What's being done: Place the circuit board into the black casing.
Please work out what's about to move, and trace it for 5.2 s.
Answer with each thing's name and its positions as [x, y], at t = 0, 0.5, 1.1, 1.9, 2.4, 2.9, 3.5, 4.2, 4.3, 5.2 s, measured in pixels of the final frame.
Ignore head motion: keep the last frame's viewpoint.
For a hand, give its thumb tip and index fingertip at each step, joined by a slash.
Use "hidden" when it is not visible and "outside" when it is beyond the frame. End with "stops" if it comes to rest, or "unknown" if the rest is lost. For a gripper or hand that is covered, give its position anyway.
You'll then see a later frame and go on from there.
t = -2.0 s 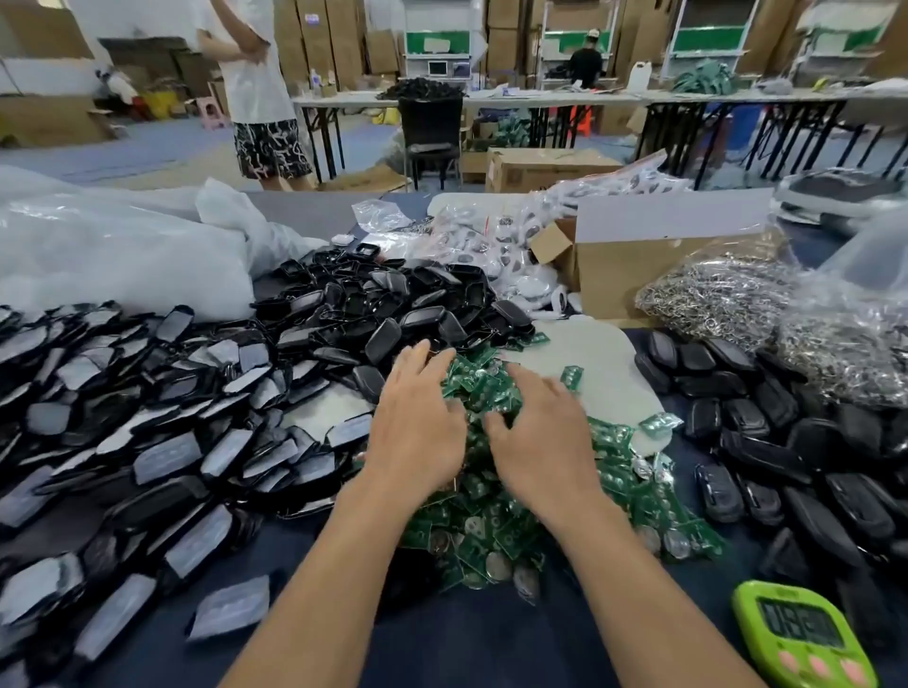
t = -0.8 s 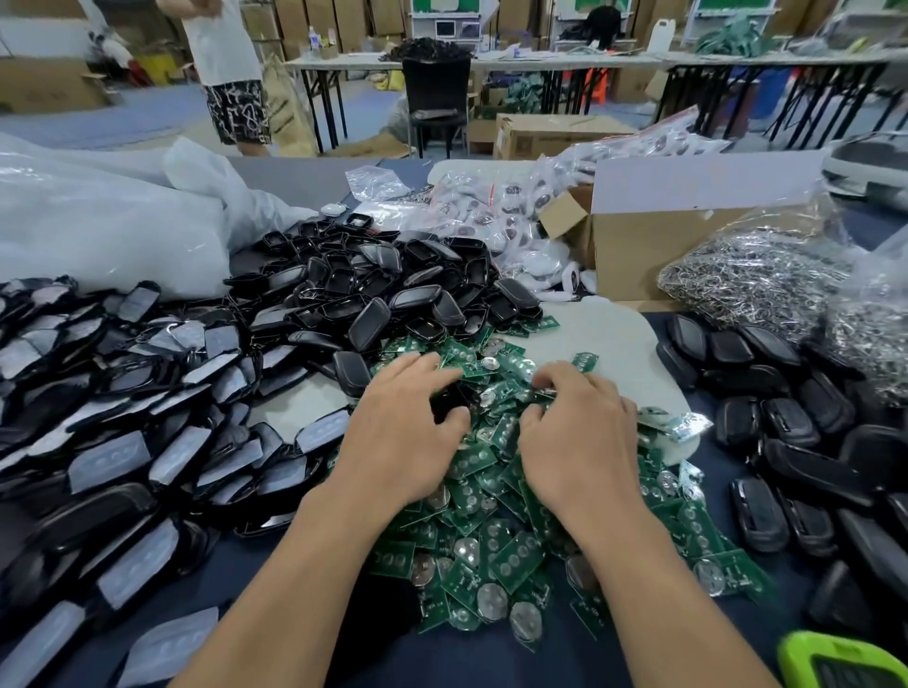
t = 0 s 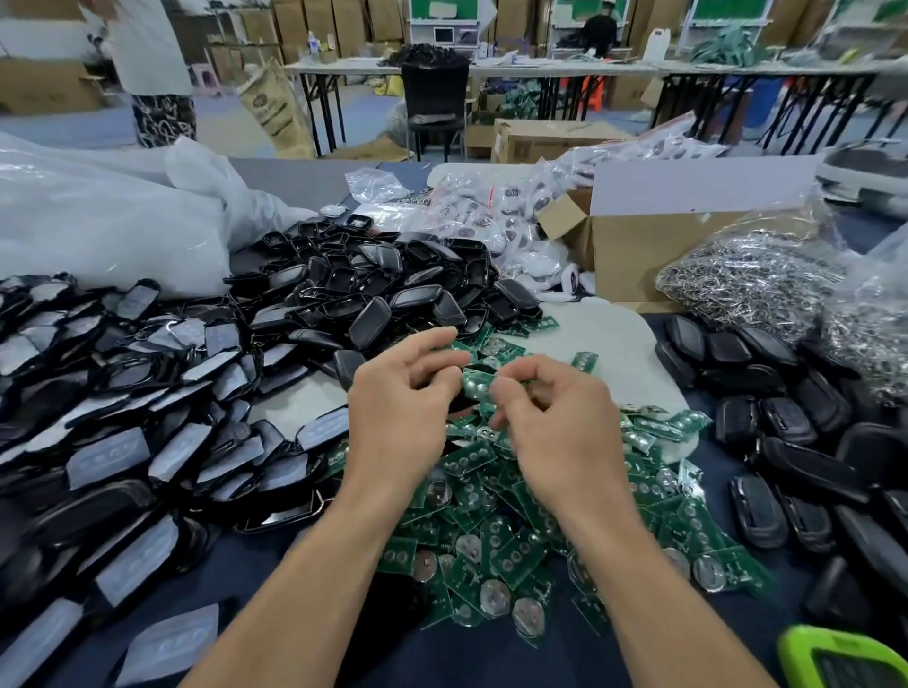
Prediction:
green circuit board: [478, 383] [508, 381] [511, 364] [497, 382] [493, 373] [490, 382] [476, 383] [249, 334] [255, 330] [462, 404]
black casing shell: [457, 396] [478, 379] [479, 369] [494, 370] [501, 360] [501, 369] [483, 364] [247, 336] [257, 332] [460, 394]
black casing cover with gray pad: [322, 428] [322, 428] [322, 428] [322, 428] [322, 428] [322, 428] [322, 428] [319, 428] [313, 427] [490, 385]
left hand: [448, 373]/[455, 333] [471, 412]/[478, 351] [471, 400]/[484, 346] [489, 391]/[494, 355] [484, 392]/[489, 360] [487, 375]/[485, 350] [480, 362]/[478, 347] [249, 335]/[233, 335] [256, 333]/[241, 334] [474, 391]/[479, 379]
right hand: [497, 376]/[489, 390] [520, 380]/[535, 366] [531, 366]/[530, 361] [513, 370]/[512, 392] [507, 372]/[502, 373] [500, 376]/[490, 378] [482, 383]/[480, 345] [359, 435]/[322, 415] [363, 435]/[329, 426] [502, 390]/[509, 375]

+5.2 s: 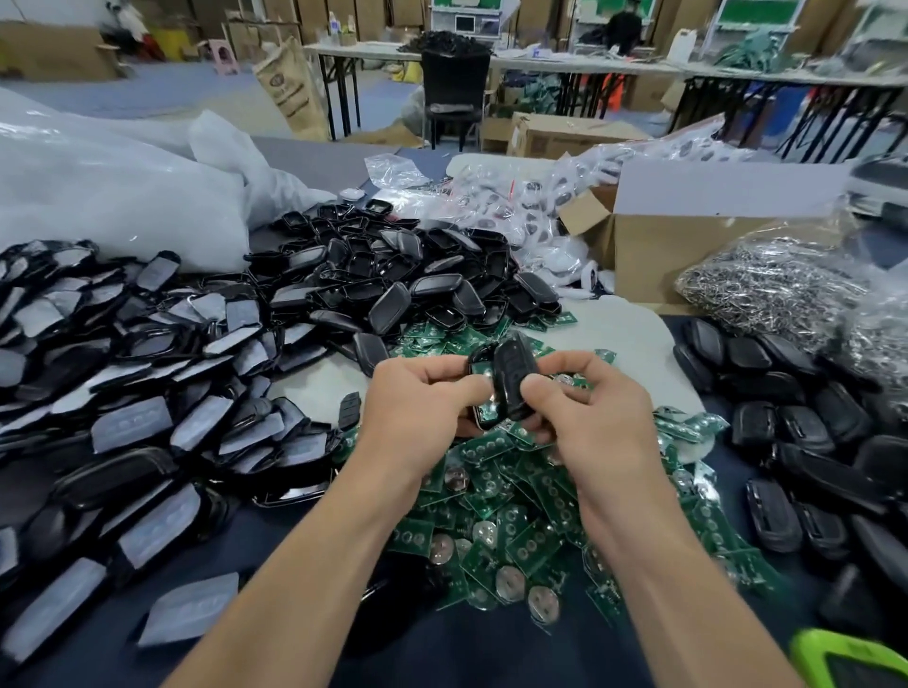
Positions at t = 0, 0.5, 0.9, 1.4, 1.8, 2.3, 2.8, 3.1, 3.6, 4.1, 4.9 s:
green circuit board: [484, 393] [491, 376] [493, 372] [474, 376] [465, 389] hidden hidden hidden hidden hidden hidden
black casing shell: [482, 383] [491, 373] [494, 375] [472, 375] [467, 392] [474, 371] [471, 367] [470, 367] [480, 369] [482, 379] [487, 395]
black casing cover with gray pad: [514, 376] [516, 370] [518, 364] [538, 362] [513, 362] [512, 363] [516, 369] [499, 377] [493, 369] [492, 378] [494, 389]
left hand: [496, 381]/[504, 368] [506, 384]/[515, 366] [501, 389]/[511, 376] [472, 368]/[487, 346] [492, 385]/[477, 331] [503, 366]/[500, 353] [487, 365]/[495, 359] [486, 374]/[497, 366] [499, 393]/[502, 374] [508, 408]/[501, 357] [467, 353]/[490, 360]
right hand: [524, 382]/[532, 367] [524, 376]/[528, 365] [513, 395]/[520, 362] [538, 387]/[523, 349] [507, 390]/[504, 343] [498, 396]/[503, 347] [505, 397]/[506, 357] [492, 403]/[488, 365] [492, 409]/[486, 364] [485, 419]/[486, 362] [489, 415]/[495, 373]

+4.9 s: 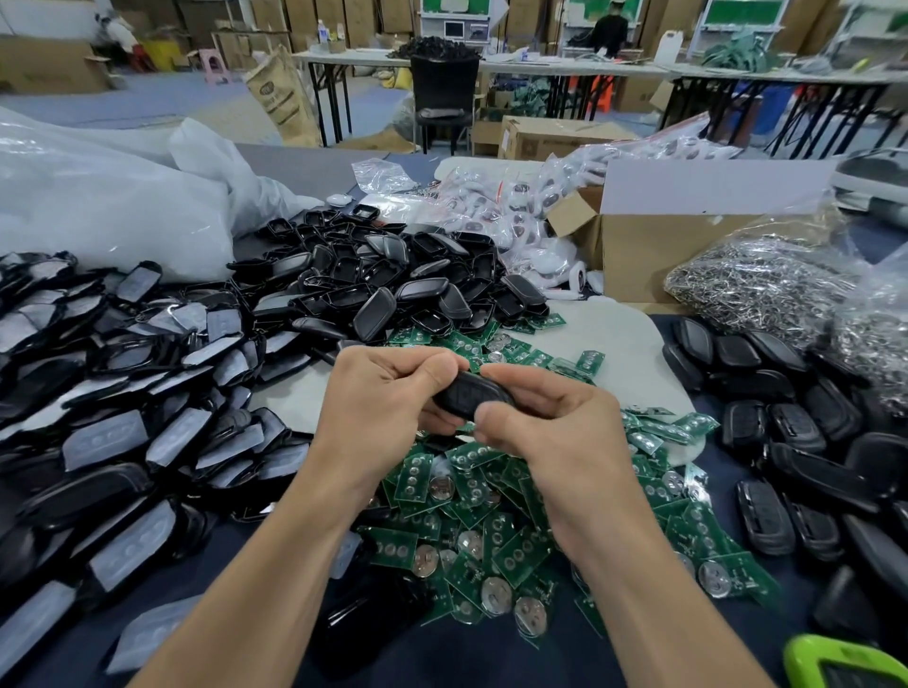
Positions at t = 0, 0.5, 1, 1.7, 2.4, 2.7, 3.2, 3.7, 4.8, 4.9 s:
black casing shell: [470, 400] [497, 399] [507, 405] [496, 375] [484, 386] [508, 375] [500, 401] [505, 409] [500, 362] [503, 360]
black casing cover with gray pad: [474, 394] [499, 394] [510, 399] [501, 369] [490, 381] [511, 371] [500, 396] [505, 404] [503, 360] [505, 357]
left hand: [449, 358]/[472, 364] [472, 384]/[484, 364] [481, 389]/[503, 380] [485, 367]/[504, 350] [460, 333]/[505, 373] [500, 387]/[505, 354] [524, 415]/[523, 373] [532, 401]/[536, 381] [487, 379]/[503, 359] [501, 384]/[513, 361]
right hand: [472, 421]/[477, 378] [475, 405]/[482, 368] [483, 402]/[486, 379] [482, 394]/[482, 366] [476, 401]/[476, 377] [479, 404]/[480, 371] [479, 428]/[478, 394] [502, 447]/[485, 422] [506, 392]/[508, 380] [487, 402]/[489, 388]

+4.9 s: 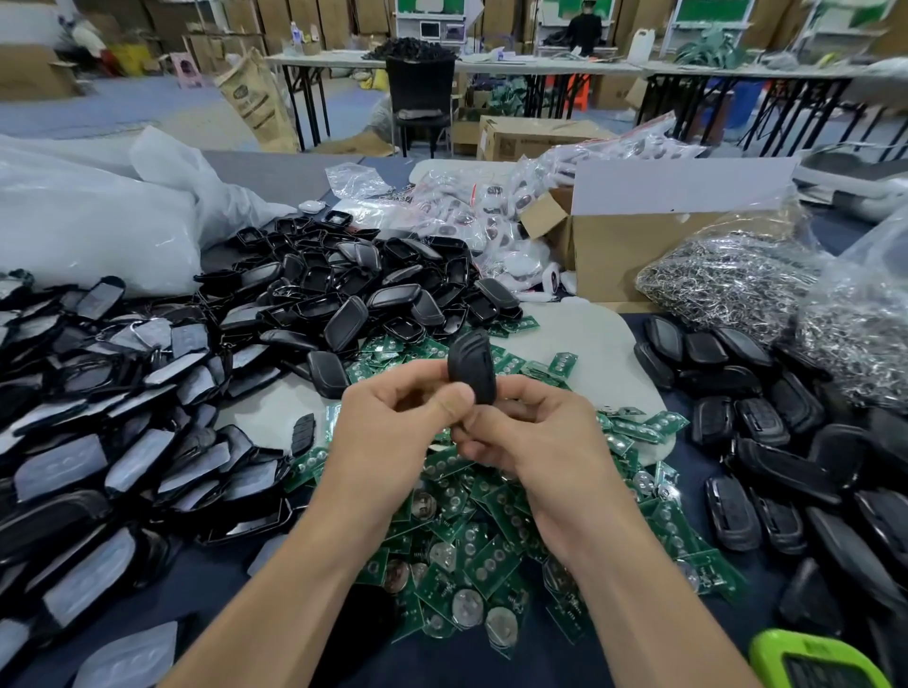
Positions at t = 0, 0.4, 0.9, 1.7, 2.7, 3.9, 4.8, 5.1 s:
black casing shell: [472, 369] [471, 389] [768, 339] [741, 390] stops
black casing cover with gray pad: [474, 366] [471, 384] [768, 335] [741, 386] stops
green circuit board: hidden hidden hidden [492, 400] [477, 398] [483, 389] [474, 386] [474, 385]
left hand: [470, 393]/[480, 370] [479, 420]/[479, 387] [421, 366]/[425, 343] [357, 342]/[375, 295] [435, 430]/[460, 372] [468, 418]/[482, 372] [459, 405]/[474, 374] [440, 384]/[464, 373]
right hand: [457, 413]/[458, 398] [457, 415]/[466, 388] [631, 329]/[626, 309] [512, 376]/[486, 388] [464, 396]/[464, 390] [474, 392]/[492, 391] [469, 408]/[481, 385] [468, 404]/[489, 395]

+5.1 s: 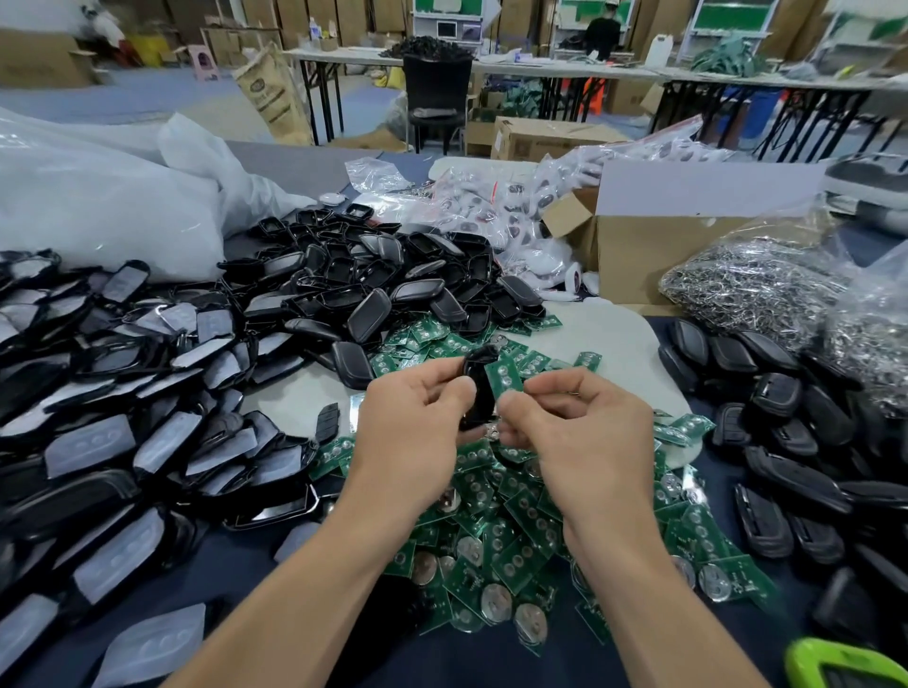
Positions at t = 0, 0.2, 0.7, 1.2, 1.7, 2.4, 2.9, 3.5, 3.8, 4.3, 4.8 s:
green circuit board: [504, 379] [496, 376] [497, 378] [496, 375] [488, 384] [500, 401] [505, 387] [493, 412] [311, 298] [210, 285] [414, 349]
black casing shell: [480, 383] [486, 377] [496, 372] [495, 371] [484, 388] [500, 397] [502, 385] [491, 406] [311, 301] [211, 293] [412, 354]
black casing cover with gray pad: hidden hidden hidden hidden hidden [282, 462] [282, 462] [282, 462] [277, 456] [271, 448] [450, 419]
left hand: [468, 377]/[496, 366] [473, 376]/[486, 359] [486, 378]/[493, 366] [483, 371]/[483, 345] [483, 369]/[485, 354] [490, 392]/[497, 378] [483, 393]/[510, 390] [481, 424]/[496, 437] [319, 321]/[324, 307] [230, 307]/[234, 298] [412, 363]/[432, 369]
right hand: [497, 398]/[519, 390] [492, 396]/[508, 405] [493, 394]/[506, 405] [486, 386]/[495, 371] [485, 395]/[492, 389] [506, 384]/[513, 372] [511, 386]/[526, 353] [493, 412]/[498, 389] [428, 420]/[412, 430] [284, 454]/[283, 435] [452, 425]/[451, 398]

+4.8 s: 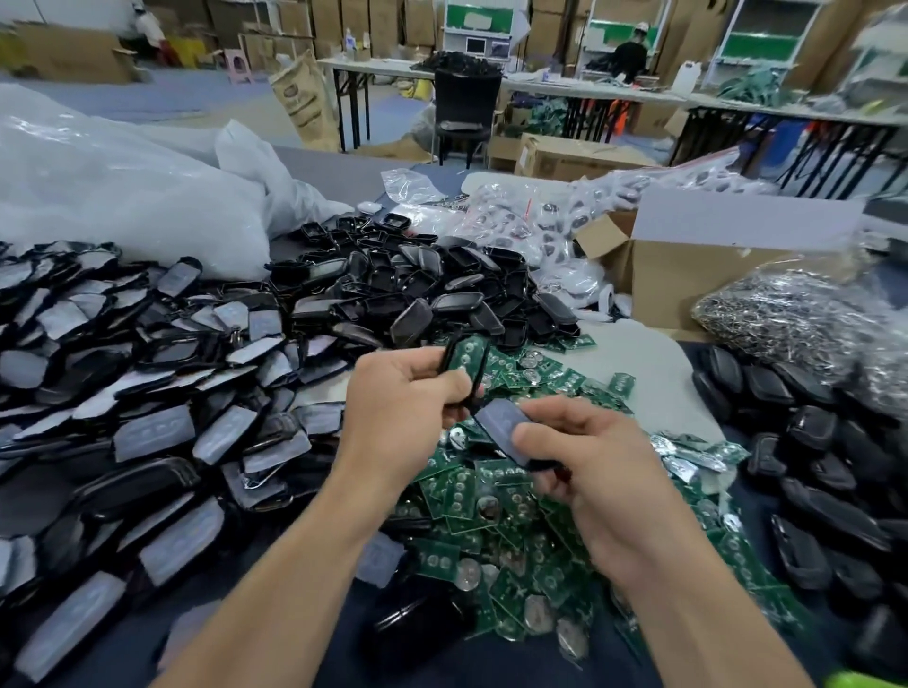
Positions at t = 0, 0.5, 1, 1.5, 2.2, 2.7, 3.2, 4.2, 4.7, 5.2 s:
green circuit board: [467, 360] [504, 385] [502, 382] [509, 358] [515, 357] [488, 367] [482, 361] [499, 375] [518, 383] [527, 386]
black casing shell: [464, 365] [503, 385] [499, 383] [507, 362] [512, 362] [486, 374] [480, 367] [497, 379] [515, 385] [526, 386]
black casing cover with gray pad: [509, 431] [533, 428] [538, 403] [563, 398] [556, 393] [543, 402] [539, 393] [547, 398] [550, 390] [553, 388]
left hand: [462, 373]/[485, 381] [491, 403]/[506, 411] [496, 405]/[516, 401] [505, 376]/[529, 376] [510, 374]/[530, 372] [490, 380]/[497, 389] [486, 376]/[494, 382] [496, 384]/[486, 373] [513, 397]/[517, 387] [521, 395]/[534, 376]
right hand: [501, 436]/[505, 410] [533, 417]/[541, 401] [523, 423]/[519, 392] [574, 389]/[541, 391] [574, 389]/[534, 385] [545, 406]/[544, 394] [521, 416]/[558, 359] [529, 431]/[527, 379] [515, 431]/[528, 389] [515, 430]/[535, 386]

